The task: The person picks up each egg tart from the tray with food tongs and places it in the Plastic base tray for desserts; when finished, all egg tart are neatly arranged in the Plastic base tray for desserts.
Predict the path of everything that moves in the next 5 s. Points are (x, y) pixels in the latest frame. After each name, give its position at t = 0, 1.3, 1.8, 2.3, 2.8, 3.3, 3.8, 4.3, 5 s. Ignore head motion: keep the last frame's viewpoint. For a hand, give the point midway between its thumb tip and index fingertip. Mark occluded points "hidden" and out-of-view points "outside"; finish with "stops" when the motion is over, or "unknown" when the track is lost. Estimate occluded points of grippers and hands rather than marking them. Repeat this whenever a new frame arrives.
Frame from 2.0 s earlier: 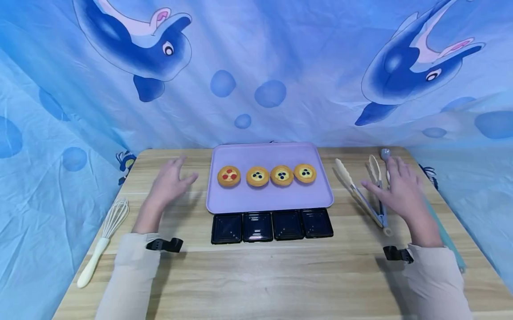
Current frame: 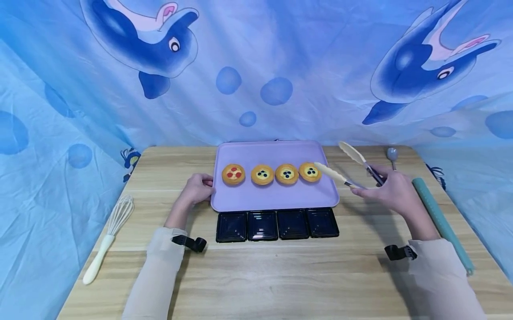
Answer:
cream-tipped food tongs: (359, 175) (338, 180) (351, 190) (364, 216) (361, 223) (359, 224) (362, 217) (361, 196) (323, 173)
blueberry egg tart: (310, 172) (311, 172) (319, 183) (328, 208) (324, 218) stops
right hand: (360, 178) (342, 181) (358, 194) (371, 219) (366, 227) (364, 228) (369, 219) (366, 197) (326, 173)

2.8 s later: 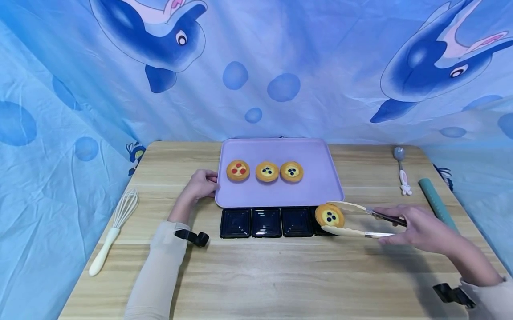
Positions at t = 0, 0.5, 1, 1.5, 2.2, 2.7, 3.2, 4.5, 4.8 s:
cream-tipped food tongs: (366, 222) (365, 224) (368, 217) (367, 195) (329, 171) (322, 175) (319, 175) (334, 190) (332, 208)
blueberry egg tart: (291, 172) (291, 172) (291, 172) (291, 172) (291, 172) (291, 172) (291, 172) (298, 187) (297, 209)
right hand: (372, 227) (369, 228) (375, 219) (373, 196) (332, 172) (324, 175) (320, 175) (336, 193) (337, 212)

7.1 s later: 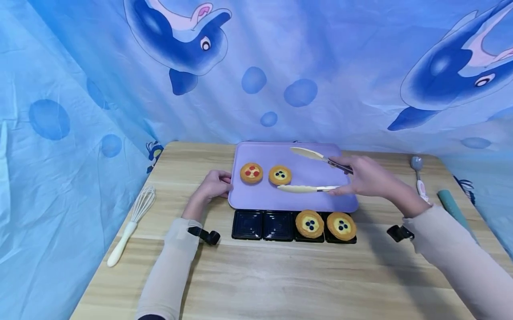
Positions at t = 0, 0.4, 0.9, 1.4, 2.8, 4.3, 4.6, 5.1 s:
cream-tipped food tongs: (325, 175) (307, 175) (306, 177) (307, 176) (308, 216) (309, 211) (308, 193) (292, 170)
blueberry egg tart: (280, 175) (280, 175) (279, 175) (281, 175) (277, 220) stops
right hand: (325, 176) (308, 176) (307, 178) (307, 176) (312, 218) (313, 212) (311, 194) (293, 169)

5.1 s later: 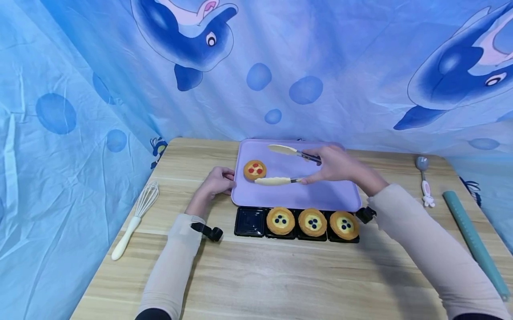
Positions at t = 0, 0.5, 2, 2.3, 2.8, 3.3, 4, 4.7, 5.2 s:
cream-tipped food tongs: (296, 168) (285, 169) (287, 177) (288, 191) (282, 205) (281, 207) (281, 206) (362, 179) (393, 188)
red-berry egg tart: (255, 171) (255, 171) (253, 176) (253, 194) (247, 214) (250, 218) stops
right hand: (298, 167) (284, 170) (287, 177) (289, 191) (281, 206) (280, 209) (281, 207) (363, 183) (397, 192)

